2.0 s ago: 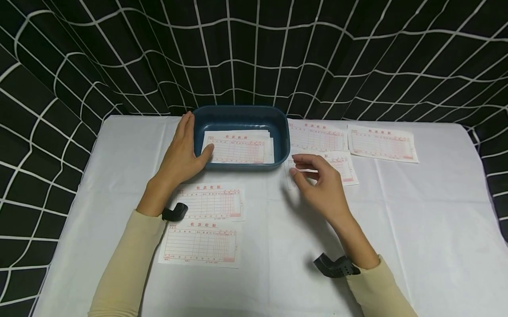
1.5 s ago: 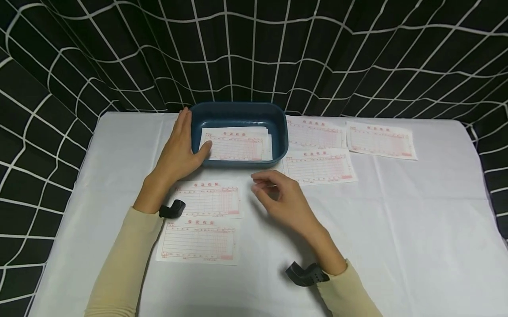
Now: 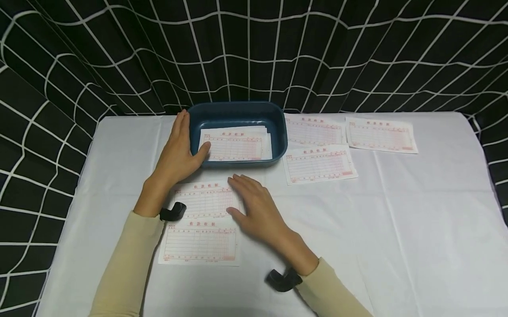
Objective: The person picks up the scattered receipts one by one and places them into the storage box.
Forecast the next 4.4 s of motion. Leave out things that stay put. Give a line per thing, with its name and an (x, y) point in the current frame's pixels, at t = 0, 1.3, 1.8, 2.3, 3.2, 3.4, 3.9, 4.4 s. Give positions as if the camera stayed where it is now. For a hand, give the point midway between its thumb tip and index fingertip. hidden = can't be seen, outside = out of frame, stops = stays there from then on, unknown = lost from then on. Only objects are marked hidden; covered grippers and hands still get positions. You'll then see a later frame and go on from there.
white receipt with red print: (206, 201) (218, 191) (234, 192) (269, 150) (231, 138) (226, 141) stops
right hand: (242, 190) (256, 188) (274, 182) (308, 149) (268, 127) (264, 119) (262, 131) (248, 173)

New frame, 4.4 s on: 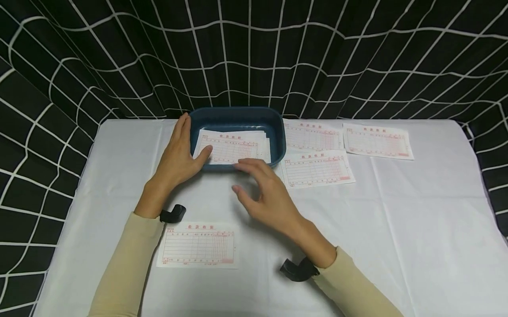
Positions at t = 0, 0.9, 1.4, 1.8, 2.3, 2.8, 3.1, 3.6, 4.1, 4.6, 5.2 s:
white receipt with red print: (198, 245) (198, 245) (198, 245) (198, 245) (199, 248) (212, 244) (217, 238) (233, 222) (251, 189) (260, 148) (242, 137)
right hand: (247, 176) (233, 231) (233, 233) (234, 234) (237, 235) (249, 226) (256, 226) (272, 211) (291, 182) (297, 144) (279, 125)

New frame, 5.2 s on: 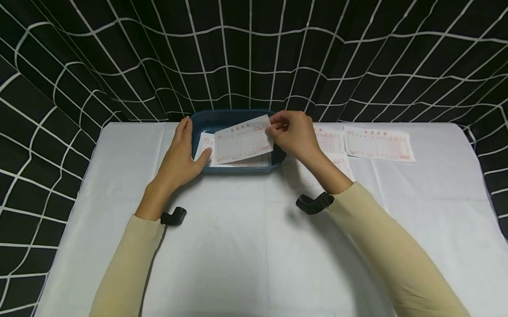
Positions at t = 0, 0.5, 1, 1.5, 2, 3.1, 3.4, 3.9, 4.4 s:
right hand: (279, 128) (302, 110) (317, 121) (345, 123) (375, 125) (388, 140) (391, 140) (390, 140) (398, 139)

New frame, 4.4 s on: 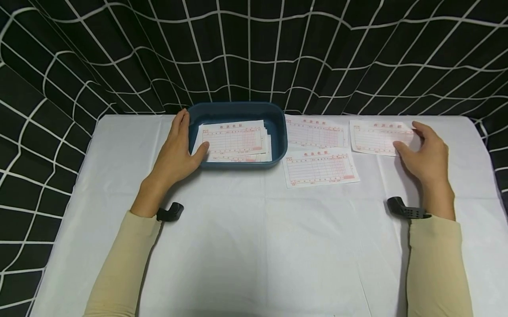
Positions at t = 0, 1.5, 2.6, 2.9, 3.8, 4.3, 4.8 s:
white receipt with red print: (383, 138) (361, 113) (252, 129) (249, 134) (233, 147) stops
right hand: (405, 133) (394, 115) (287, 121) (291, 114) (331, 125) (343, 138) (337, 155)

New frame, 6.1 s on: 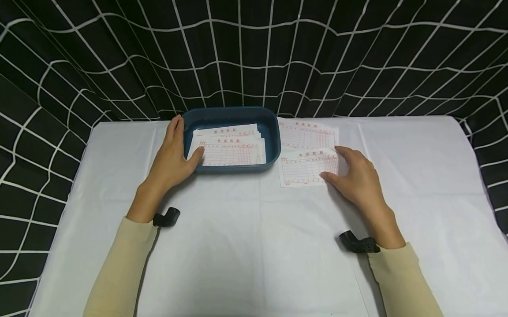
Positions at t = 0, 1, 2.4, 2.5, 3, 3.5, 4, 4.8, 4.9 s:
white receipt with red print: (314, 167) (298, 186) (322, 139) (321, 134) (280, 128) (248, 136) (235, 148) stops
right hand: (335, 161) (323, 190) (359, 136) (358, 130) (319, 120) (280, 124) (294, 112) (333, 127) (334, 127)

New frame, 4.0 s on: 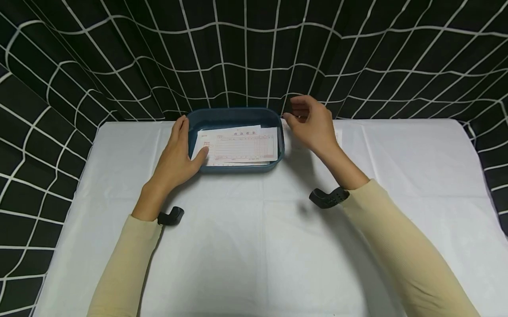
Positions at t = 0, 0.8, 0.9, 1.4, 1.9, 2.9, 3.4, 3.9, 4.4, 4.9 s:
white receipt with red print: (317, 138) (317, 138) (317, 138) (317, 138) (315, 135) (315, 138) (316, 135) (317, 136) (327, 130) (317, 120)
right hand: (298, 113) (337, 129) (337, 129) (343, 132) (336, 137) (332, 137) (339, 138) (343, 137) (355, 133) (350, 128)

